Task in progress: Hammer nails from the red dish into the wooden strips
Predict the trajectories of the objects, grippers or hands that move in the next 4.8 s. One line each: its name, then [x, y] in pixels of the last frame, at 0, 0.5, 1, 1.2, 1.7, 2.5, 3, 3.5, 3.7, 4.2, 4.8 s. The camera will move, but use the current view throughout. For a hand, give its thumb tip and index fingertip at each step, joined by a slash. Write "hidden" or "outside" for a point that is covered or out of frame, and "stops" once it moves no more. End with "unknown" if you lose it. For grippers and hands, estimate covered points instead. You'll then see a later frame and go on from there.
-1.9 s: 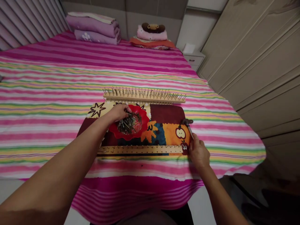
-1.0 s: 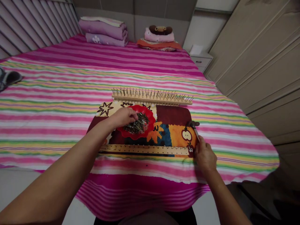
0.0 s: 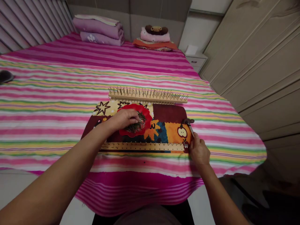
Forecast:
claw hammer: [192, 131] [192, 132] [192, 132] [192, 132] [192, 132] [139, 160] [138, 161] [188, 139] [200, 133] [197, 137] [196, 138]
metal nail: [139, 119] [103, 141] [113, 151] [116, 150] [121, 148] [122, 149] [122, 149] hidden hidden hidden hidden
left hand: [137, 122]/[137, 123] [103, 143]/[100, 139] [113, 152]/[111, 151] [115, 151]/[114, 150] [120, 149]/[119, 149] [122, 151]/[123, 150] [121, 151]/[123, 150] [121, 151]/[122, 151] [111, 150]/[112, 147] [120, 119]/[122, 120] [119, 121]/[118, 122]
right hand: [192, 140]/[194, 133] [192, 140]/[194, 134] [191, 140]/[194, 134] [191, 140]/[194, 134] [192, 140]/[194, 134] [148, 179]/[143, 163] [142, 181]/[138, 161] unknown

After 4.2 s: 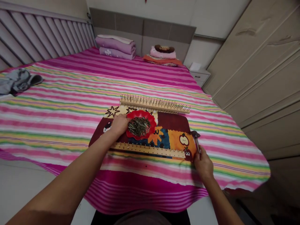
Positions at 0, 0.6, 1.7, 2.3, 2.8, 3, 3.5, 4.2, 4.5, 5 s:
claw hammer: [198, 146] [197, 146] [197, 145] [197, 145] [196, 154] [154, 161] [148, 157] [197, 141] stops
left hand: [128, 122]/[129, 123] [126, 123]/[126, 125] [129, 150]/[127, 151] [131, 149]/[130, 149] [132, 150]/[132, 150] [132, 150]/[133, 151] [132, 151]/[133, 152] [130, 153]/[130, 151] [120, 130]/[121, 130] [131, 117]/[127, 122]
right hand: [197, 151]/[198, 145] [197, 152]/[198, 145] [196, 152]/[197, 145] [196, 152]/[197, 145] [196, 167]/[196, 153] [160, 174]/[155, 160] [151, 173]/[146, 157] [197, 147]/[198, 141] stops

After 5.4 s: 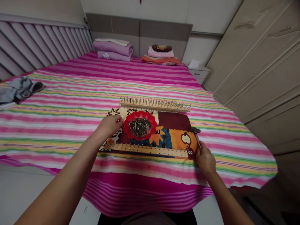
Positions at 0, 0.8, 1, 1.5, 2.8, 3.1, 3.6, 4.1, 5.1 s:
claw hammer: [198, 141] [198, 141] [197, 140] [198, 140] [198, 141] [198, 141] [198, 141] [167, 162] [188, 143]
metal nail: [123, 122] [134, 155] [133, 154] [136, 153] [137, 150] [137, 150] [138, 149] [138, 150] hidden
left hand: [121, 125]/[123, 125] [134, 159]/[132, 152] [134, 157]/[131, 152] [136, 155]/[133, 151] [136, 152]/[136, 151] [136, 152]/[136, 151] [137, 151]/[137, 151] [138, 151]/[138, 152] [137, 152]/[138, 152]
right hand: [197, 147]/[199, 141] [198, 147]/[198, 141] [198, 147]/[199, 141] [198, 147]/[199, 141] [198, 147]/[199, 141] [197, 147]/[199, 141] [199, 148]/[199, 141] [176, 177]/[170, 161] [193, 152]/[193, 140]

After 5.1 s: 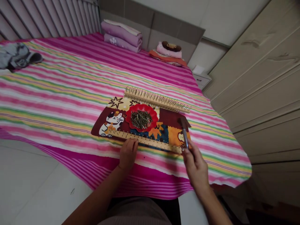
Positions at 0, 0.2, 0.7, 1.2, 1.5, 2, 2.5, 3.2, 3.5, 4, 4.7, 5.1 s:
claw hammer: [186, 139] [196, 137] [192, 139] [192, 140] [192, 139] [192, 139] [192, 140] [192, 139] [192, 139] [192, 140] [196, 146] [155, 154]
metal nail: hidden hidden hidden hidden hidden hidden [129, 111] [141, 140] stops
left hand: [137, 141]/[138, 142] [133, 142]/[134, 140] [130, 110]/[129, 111] [131, 113]/[129, 112] [132, 115]/[128, 112] [133, 116]/[128, 113] [130, 111]/[128, 112] [140, 141]/[140, 141] [141, 140]/[139, 140] [140, 140]/[139, 140] [142, 141]/[141, 142] [141, 142]/[141, 143]
right hand: [189, 148]/[190, 138] [196, 142]/[196, 138] [192, 145]/[193, 140] [192, 145]/[193, 140] [192, 145]/[193, 140] [191, 145]/[193, 140] [191, 145]/[193, 140] [191, 145]/[193, 140] [192, 145]/[193, 140] [192, 146]/[194, 141] [196, 154]/[197, 146] [160, 164]/[154, 154]

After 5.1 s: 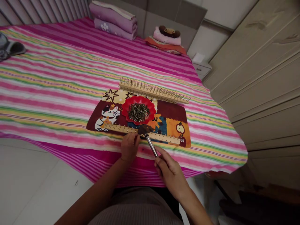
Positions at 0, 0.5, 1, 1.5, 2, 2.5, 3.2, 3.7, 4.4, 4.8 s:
claw hammer: [151, 146] [153, 145] [195, 127] [191, 131] stops
metal nail: hidden hidden hidden hidden hidden hidden hidden [134, 109] [133, 109] [142, 132]
left hand: [138, 135]/[138, 136] [138, 135]/[139, 136] [138, 137]/[138, 136] [131, 110]/[131, 110] [134, 109]/[132, 110] [137, 107]/[135, 109] [135, 111]/[132, 111] [136, 110]/[133, 109] [132, 111]/[132, 108] [143, 135]/[139, 131]
right hand: [156, 156]/[151, 147] [159, 157]/[153, 146] [195, 132]/[196, 127] [191, 135]/[192, 131] stops

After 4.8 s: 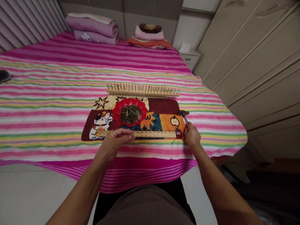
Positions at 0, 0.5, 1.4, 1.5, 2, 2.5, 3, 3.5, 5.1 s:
claw hammer: [186, 121] [186, 122] [186, 122] [186, 122] [188, 128] [152, 144] [177, 132] [179, 130] [185, 124]
wooden strip with rows of holes: [137, 134] [137, 134] [137, 134] [137, 134] [137, 134] [137, 134] [137, 134] [138, 134] [125, 130]
left hand: [134, 136]/[131, 133] [133, 139]/[130, 137] [135, 136]/[135, 136] [135, 136]/[135, 136] [137, 136]/[138, 136] [136, 137]/[138, 136] [137, 136]/[138, 137] [135, 135]/[137, 137] [127, 115]/[126, 116]
right hand: [186, 126]/[187, 122] [187, 126]/[187, 123] [187, 127]/[188, 122] [187, 127]/[188, 122] [188, 138]/[187, 129] [157, 156]/[152, 145] [178, 145]/[177, 134] [178, 134]/[178, 130] [184, 127]/[182, 124]

